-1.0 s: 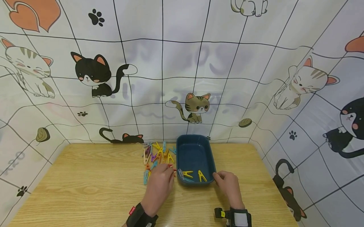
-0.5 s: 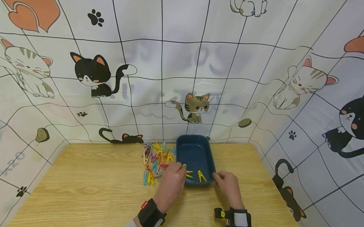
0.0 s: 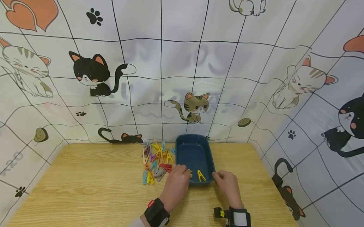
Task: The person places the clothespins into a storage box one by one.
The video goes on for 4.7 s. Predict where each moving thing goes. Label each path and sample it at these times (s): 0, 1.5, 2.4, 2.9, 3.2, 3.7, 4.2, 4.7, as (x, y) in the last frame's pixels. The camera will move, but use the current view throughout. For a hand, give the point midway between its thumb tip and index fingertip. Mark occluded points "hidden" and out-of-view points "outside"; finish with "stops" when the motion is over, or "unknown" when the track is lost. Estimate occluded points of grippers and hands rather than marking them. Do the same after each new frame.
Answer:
beige clothespin: (189, 171) (192, 180) stops
yellow clothespin: (150, 177) (150, 177) (150, 177) (149, 176) (148, 177) (152, 173) (168, 170) (181, 172)
left hand: (192, 175) (155, 176) (148, 183) (147, 182) (146, 180) (149, 176) (165, 171) (179, 172)

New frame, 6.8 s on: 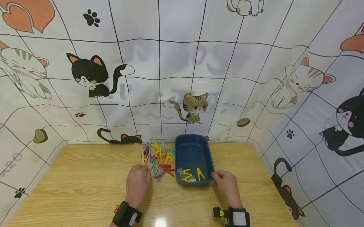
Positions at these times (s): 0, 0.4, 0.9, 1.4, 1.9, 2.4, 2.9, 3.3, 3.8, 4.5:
light blue clothespin: hidden hidden hidden hidden (143, 181) (145, 181) (157, 174) (171, 172) (182, 173) (185, 175)
left hand: (149, 171) (145, 171) (145, 172) (144, 172) (144, 174) (145, 175) (159, 170) (173, 166) (185, 167) (176, 169)

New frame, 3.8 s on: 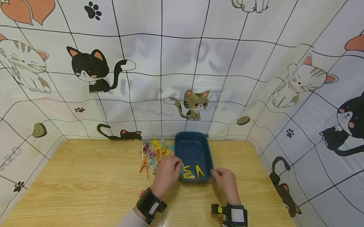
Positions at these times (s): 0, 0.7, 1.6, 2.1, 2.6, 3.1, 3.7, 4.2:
orange clothespin: (144, 166) (144, 166) (144, 166) (144, 166) (146, 165) (145, 166) (163, 162) (180, 163)
left hand: (185, 164) (176, 166) (150, 174) (149, 177) (146, 177) (145, 176) (163, 173) (180, 174)

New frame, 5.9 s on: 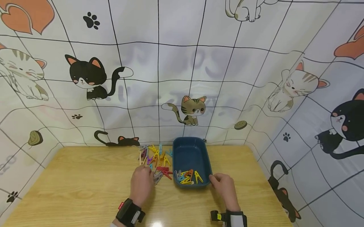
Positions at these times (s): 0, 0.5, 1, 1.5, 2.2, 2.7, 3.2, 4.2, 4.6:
light blue clothespin: (151, 167) (151, 167) (151, 167) (149, 169) (159, 166) (176, 169) (184, 172) (181, 175) (181, 175)
left hand: (154, 174) (148, 174) (145, 174) (144, 175) (156, 173) (172, 175) (181, 179) (169, 174) (157, 176)

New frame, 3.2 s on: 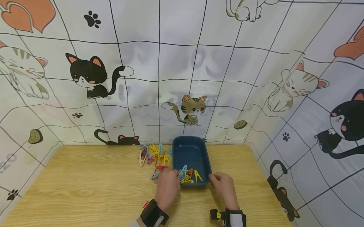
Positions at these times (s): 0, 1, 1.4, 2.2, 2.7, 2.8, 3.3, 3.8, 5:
grey clothespin: (157, 177) (157, 177) (157, 177) (157, 177) (158, 176) (157, 176) (162, 171) (172, 167) (177, 170)
left hand: (180, 178) (169, 173) (157, 175) (154, 180) (153, 180) (153, 180) (157, 175) (168, 171) (177, 172)

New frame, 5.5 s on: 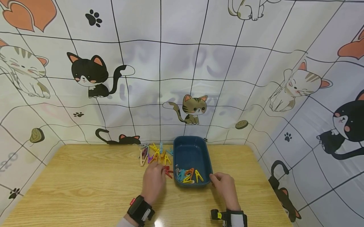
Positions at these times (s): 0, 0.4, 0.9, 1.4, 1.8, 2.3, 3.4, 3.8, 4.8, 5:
left hand: (166, 170) (162, 171) (160, 172) (160, 171) (159, 171) (163, 169) (190, 173) (193, 176) (168, 165) (165, 164)

